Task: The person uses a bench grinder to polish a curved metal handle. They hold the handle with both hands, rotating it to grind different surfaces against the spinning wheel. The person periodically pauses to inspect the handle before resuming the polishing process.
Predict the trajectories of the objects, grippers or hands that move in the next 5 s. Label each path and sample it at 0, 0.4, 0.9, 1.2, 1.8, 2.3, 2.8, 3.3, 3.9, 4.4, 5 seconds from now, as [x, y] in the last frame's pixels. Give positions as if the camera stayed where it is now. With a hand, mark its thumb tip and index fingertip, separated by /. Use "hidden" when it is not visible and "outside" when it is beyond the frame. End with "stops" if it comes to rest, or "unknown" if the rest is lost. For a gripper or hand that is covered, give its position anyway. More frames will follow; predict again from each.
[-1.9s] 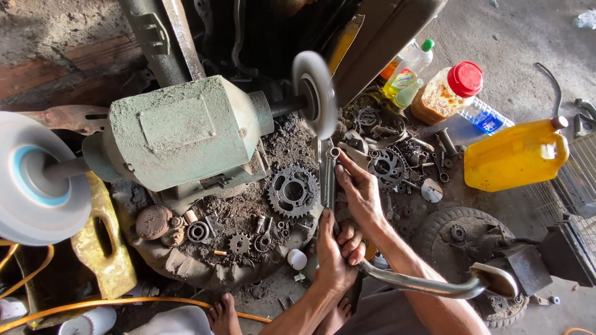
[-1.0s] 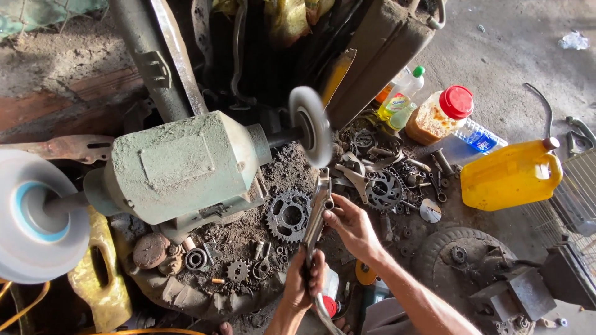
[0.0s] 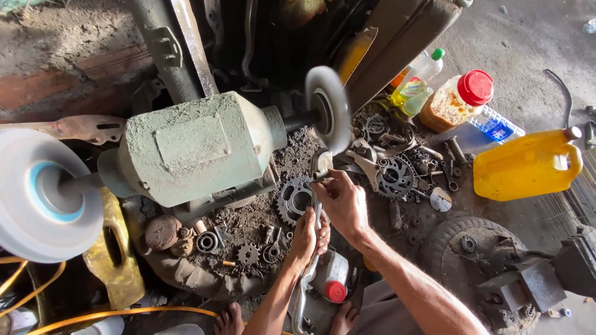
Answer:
curved metal handle (chrome pedal lever): [314, 244] [305, 249] [297, 247] [311, 240] [321, 240] [324, 245] [328, 233] [331, 231] [332, 230] [334, 233] [306, 202]
left hand: [309, 205]/[328, 222] [307, 204]/[321, 219] [306, 202]/[314, 218] [320, 198]/[329, 217] [323, 204]/[328, 232] [320, 215]/[330, 235] [326, 193]/[341, 219] [330, 190]/[344, 220] [331, 190]/[347, 218] [339, 196]/[349, 227] [316, 180]/[324, 193]
right hand: [314, 188]/[322, 175] [317, 187]/[325, 174] [324, 180]/[331, 169] [337, 173]/[342, 164] [332, 179]/[339, 159] [325, 185]/[328, 171] [335, 167]/[345, 150] [344, 167]/[350, 146] [344, 164]/[351, 142] [354, 173]/[354, 149] [353, 150]/[340, 145]

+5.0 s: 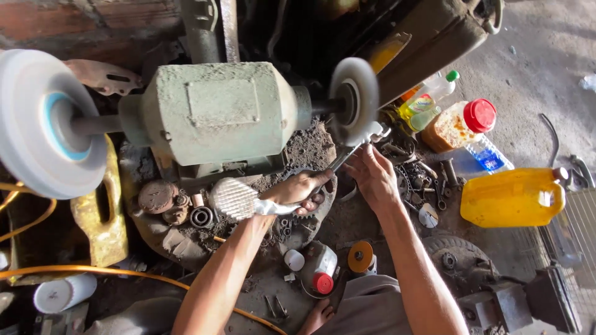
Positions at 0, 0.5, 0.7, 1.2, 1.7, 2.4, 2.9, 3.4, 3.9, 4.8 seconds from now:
curved metal handle (chrome pedal lever): [312, 191] [315, 185] [314, 190] [321, 181] [302, 229] [323, 220] [335, 228] [306, 214] [282, 219] [289, 218]
left hand: [329, 169]/[330, 185] [329, 169]/[331, 187] [323, 170]/[329, 188] [339, 161]/[342, 176] [340, 201]/[332, 199] [355, 201]/[339, 203] [355, 190]/[359, 211] [338, 200]/[332, 201] [297, 194]/[297, 212] [303, 195]/[301, 211]
right hand: [368, 148]/[354, 141] [371, 135]/[359, 130] [368, 140]/[356, 134] [384, 127]/[371, 123] [394, 168]/[385, 154] [407, 175]/[391, 160] [381, 166]/[366, 172] [374, 165]/[362, 165] [347, 164]/[342, 161] [351, 157]/[351, 150]

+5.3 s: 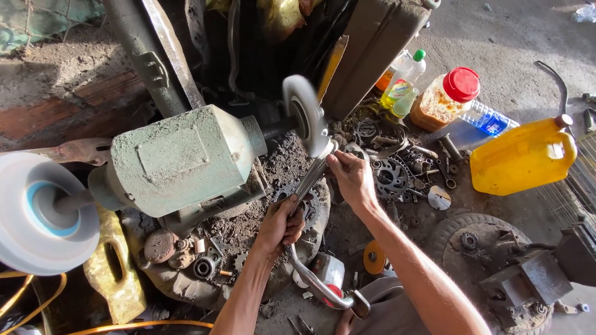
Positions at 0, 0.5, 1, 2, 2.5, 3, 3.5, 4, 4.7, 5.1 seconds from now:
curved metal handle (chrome pedal lever): [288, 226] [279, 240] [285, 233] [291, 223] [291, 208] [286, 210] [319, 254] [310, 244] [342, 255] [368, 242]
left hand: [295, 199]/[295, 217] [287, 213]/[285, 230] [308, 220]/[312, 220] [306, 198]/[296, 188] [292, 181]/[292, 182] [313, 179]/[309, 173] [322, 232]/[312, 203] [331, 232]/[314, 202] [341, 249]/[346, 223] [382, 263]/[389, 245]
right hand: [329, 160]/[329, 153] [322, 171]/[325, 162] [357, 166]/[343, 176] [320, 157]/[310, 156] [303, 156]/[296, 164] [297, 164]/[292, 174] [347, 175]/[339, 171] [346, 171]/[339, 162] [381, 177]/[361, 171] [412, 159]/[396, 140]

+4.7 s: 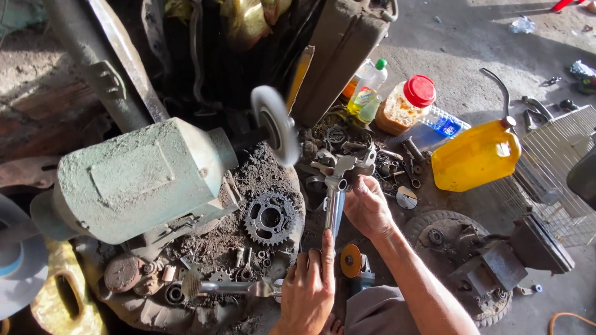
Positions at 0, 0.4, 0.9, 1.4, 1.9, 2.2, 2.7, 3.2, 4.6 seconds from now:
curved metal handle (chrome pedal lever): [324, 265] [349, 250] [374, 241] [354, 252] [345, 255] [294, 300] outside hidden hidden
left hand: [323, 259]/[326, 232] [364, 270]/[369, 251] [338, 259]/[367, 272] [353, 265]/[355, 277] [346, 254]/[354, 261] [305, 305]/[314, 311] unknown
right hand: [357, 184]/[338, 180] [385, 166]/[368, 148] [420, 168]/[428, 151] [411, 196]/[405, 159] [389, 174]/[384, 173] [363, 194]/[368, 212] outside unknown

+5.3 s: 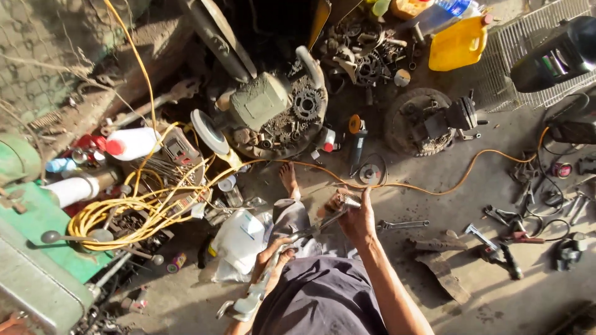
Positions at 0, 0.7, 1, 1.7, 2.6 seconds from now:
curved metal handle (chrome pedal lever): [287, 246] [305, 165] [305, 142] [315, 137] [313, 138]
left hand: [292, 252]/[293, 243] [311, 178]/[311, 178] [312, 146]/[309, 146] [324, 146]/[324, 143] [321, 148]/[319, 153]
right hand: [365, 188]/[344, 189] [317, 124]/[319, 125] [319, 100]/[318, 99] [327, 94]/[327, 94] [323, 94]/[323, 95]

